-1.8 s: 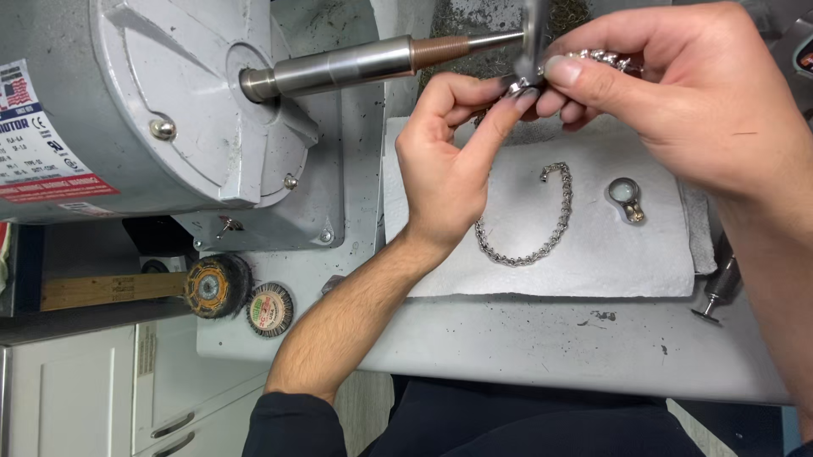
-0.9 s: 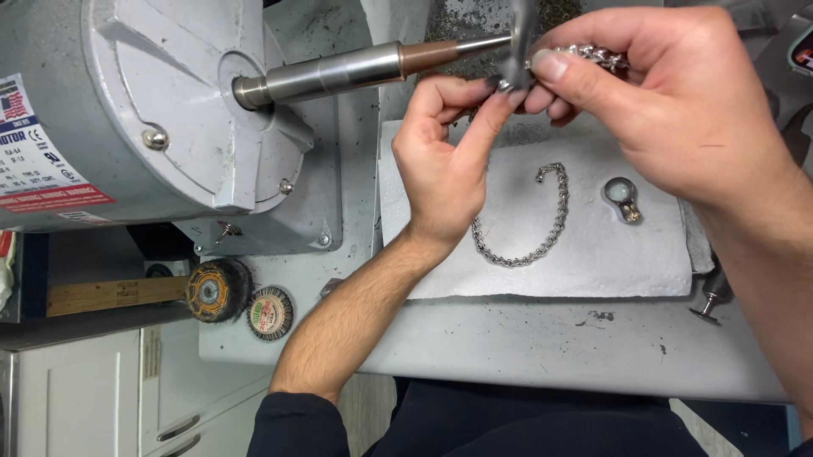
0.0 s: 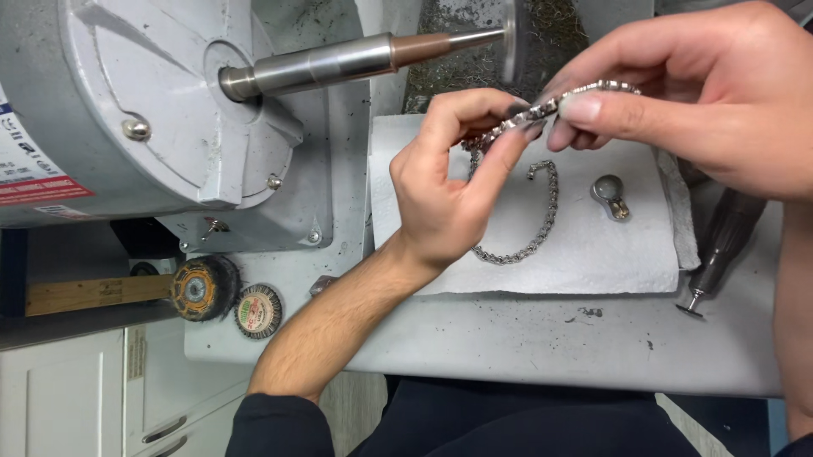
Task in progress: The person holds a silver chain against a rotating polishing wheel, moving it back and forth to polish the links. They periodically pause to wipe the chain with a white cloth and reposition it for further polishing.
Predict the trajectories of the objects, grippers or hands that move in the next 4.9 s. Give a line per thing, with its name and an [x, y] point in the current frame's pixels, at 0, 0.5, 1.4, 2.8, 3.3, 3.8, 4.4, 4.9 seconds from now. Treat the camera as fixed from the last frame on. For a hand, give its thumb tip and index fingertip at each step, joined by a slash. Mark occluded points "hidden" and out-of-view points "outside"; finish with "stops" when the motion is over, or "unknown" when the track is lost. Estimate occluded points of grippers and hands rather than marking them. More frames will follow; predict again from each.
silver link chain bracelet: [540, 110] [556, 215] [477, 251] [457, 204] [489, 134] [490, 97] [519, 64] [523, 64]
pinkish-white wrapped polishing compound bar: hidden outside [506, 143] hidden [499, 197] stops
left hand: [525, 129]/[512, 107] [555, 220]/[562, 204] [456, 259]/[445, 255] [452, 205]/[443, 197] [476, 137]/[470, 132] [477, 109]/[465, 100] [497, 88]/[484, 82] [511, 87]/[489, 89]
right hand: [571, 107]/[544, 106] [766, 77]/[771, 70] [496, 165]/[518, 105] [466, 212]/[480, 182] [498, 150]/[496, 130] [501, 115]/[510, 102] [518, 66]/[520, 53] [534, 61]/[540, 47]

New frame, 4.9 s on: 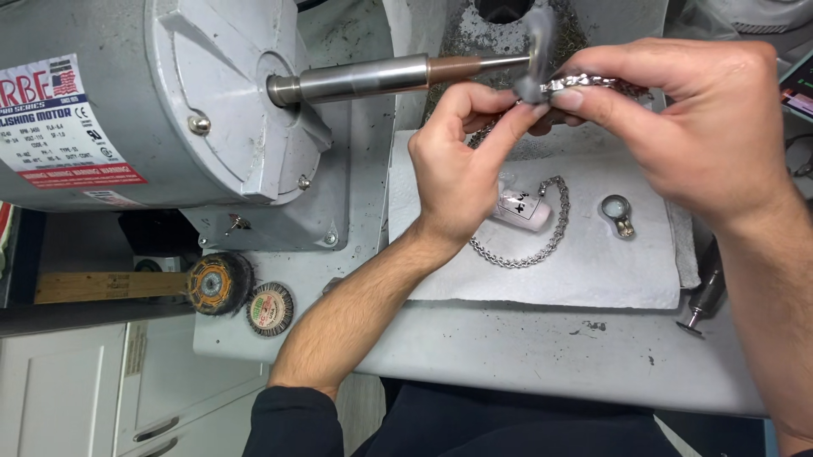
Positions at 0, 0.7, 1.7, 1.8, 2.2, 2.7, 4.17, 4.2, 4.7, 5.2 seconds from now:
silver link chain bracelet: [549, 86] [538, 106] [518, 115] [518, 114] [536, 94] [544, 87] [548, 81] [548, 82] [555, 76] [548, 104]
left hand: [537, 106]/[516, 107] [520, 129]/[506, 126] [501, 136]/[497, 115] [501, 135]/[496, 118] [516, 117]/[510, 107] [522, 112]/[517, 103] [533, 111]/[524, 103] [531, 112]/[522, 103] [537, 104]/[522, 107] [540, 129]/[519, 135]
right hand: [558, 85]/[565, 73] [548, 112]/[545, 91] [537, 119]/[533, 109] [529, 119]/[529, 110] [540, 97]/[544, 82] [548, 91]/[545, 76] [555, 75]/[557, 64] [554, 78]/[557, 65] [561, 72]/[570, 64] [569, 100]/[567, 82]

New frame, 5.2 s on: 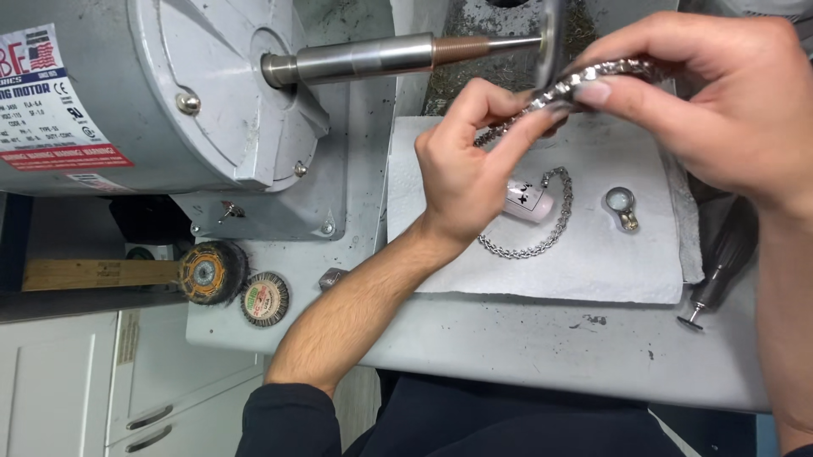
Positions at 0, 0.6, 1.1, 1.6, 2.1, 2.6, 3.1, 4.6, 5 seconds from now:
silver link chain bracelet: [559, 88] [547, 92] [558, 70] stops
left hand: [551, 114]/[527, 121] [515, 115]/[511, 112] [528, 100]/[518, 102] [533, 98]/[524, 97] [533, 98]/[524, 96] [536, 97]/[527, 96] [535, 96]/[527, 93] [525, 99]/[513, 99] [529, 96]/[521, 94]
right hand: [581, 84]/[580, 65] [551, 109]/[563, 74] [551, 80]/[558, 64] [551, 75]/[555, 73] [557, 74]/[556, 68] [558, 72]/[556, 67] [559, 74]/[558, 64] [542, 84]/[556, 64] [550, 78]/[560, 61]

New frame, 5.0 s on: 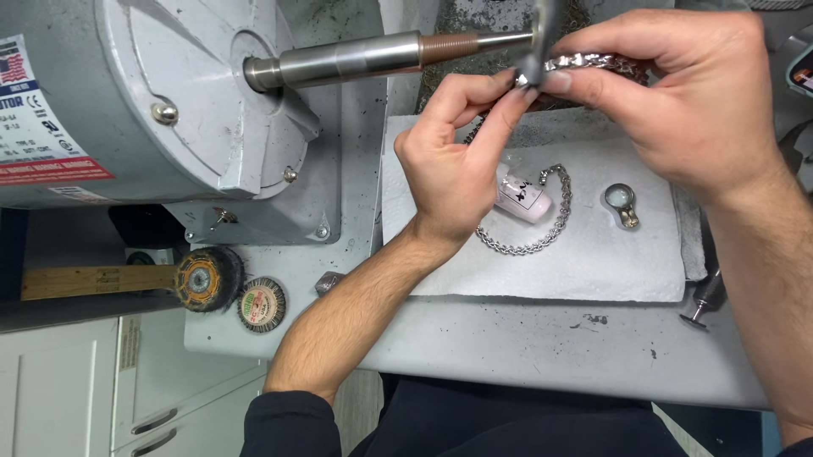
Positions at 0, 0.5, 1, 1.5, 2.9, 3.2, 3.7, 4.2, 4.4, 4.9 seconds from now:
silver link chain bracelet: [551, 63] [553, 64] [560, 59] [559, 63] [553, 68] [555, 61] [557, 61] [560, 74] [554, 92] [527, 102]
left hand: [522, 93]/[513, 91] [524, 94]/[515, 93] [532, 87]/[519, 92] [530, 89]/[512, 99] [520, 98]/[512, 91] [525, 93]/[514, 86] [525, 92]/[517, 84] [532, 103]/[520, 97] [528, 114]/[523, 107] [504, 117]/[500, 103]
right hand: [543, 73]/[554, 55] [540, 69]/[554, 47] [548, 67]/[565, 49] [547, 70]/[564, 53] [546, 72]/[556, 58] [547, 64]/[552, 55] [548, 64]/[557, 52] [558, 78]/[568, 66] [554, 100]/[560, 74] [541, 120]/[547, 84]

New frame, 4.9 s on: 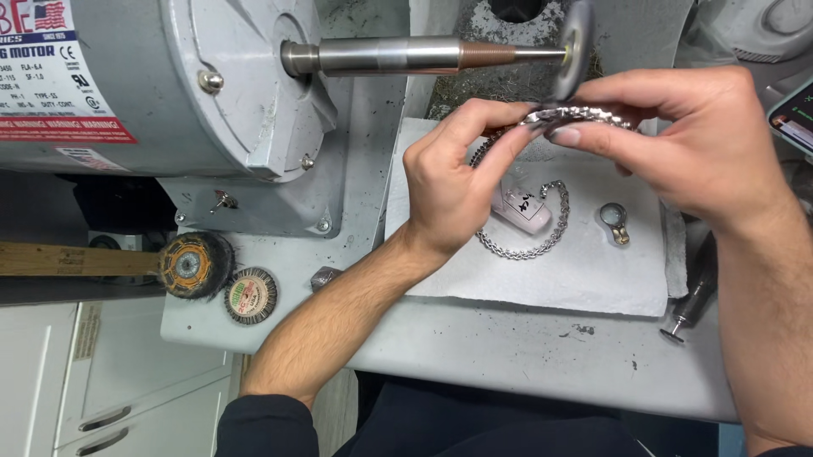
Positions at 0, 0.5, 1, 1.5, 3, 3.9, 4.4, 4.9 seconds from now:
silver link chain bracelet: [549, 114] [574, 86] [578, 81] stops
left hand: [528, 126]/[527, 112] [545, 106]/[542, 97] [549, 100]/[547, 97] [551, 99]/[548, 97] [540, 110]/[540, 94] [547, 107]/[547, 92] stops
right hand: [559, 133]/[567, 101] [566, 97]/[571, 74] [571, 90]/[572, 71] [570, 88]/[576, 71] [564, 91]/[574, 76] [572, 84]/[580, 70] stops

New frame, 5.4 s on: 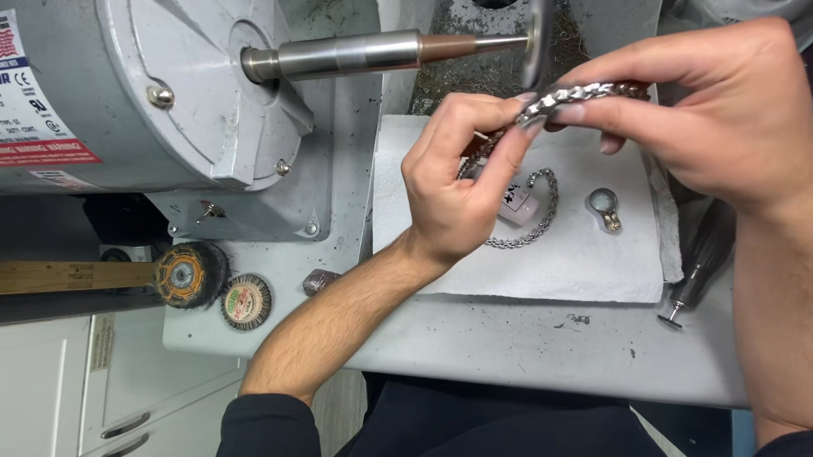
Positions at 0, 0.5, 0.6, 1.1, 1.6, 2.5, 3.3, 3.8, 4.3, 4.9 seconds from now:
silver link chain bracelet: [550, 99] [545, 162] [546, 175] [549, 245] [539, 225] [546, 219] [509, 172] [515, 106] [521, 83] [547, 73]
pinkish-white wrapped polishing compound bar: [517, 203] [517, 203] [517, 203] [506, 149] [534, 107] [541, 109] [487, 211] stops
left hand: [528, 125]/[521, 113] [515, 163]/[523, 147] [522, 178]/[532, 159] [541, 247]/[553, 233] [513, 225]/[519, 220] [522, 218]/[535, 219] [496, 174]/[506, 160] [496, 117]/[491, 112] [508, 98]/[505, 85] [509, 94]/[507, 79]
right hand: [557, 104]/[564, 80] [629, 223]/[541, 198] [569, 142]/[526, 178] [505, 181]/[524, 161] [519, 131]/[546, 81] [529, 119]/[552, 82] [501, 160]/[487, 152] [522, 124]/[525, 103] [530, 87]/[533, 66] [534, 82]/[535, 62]

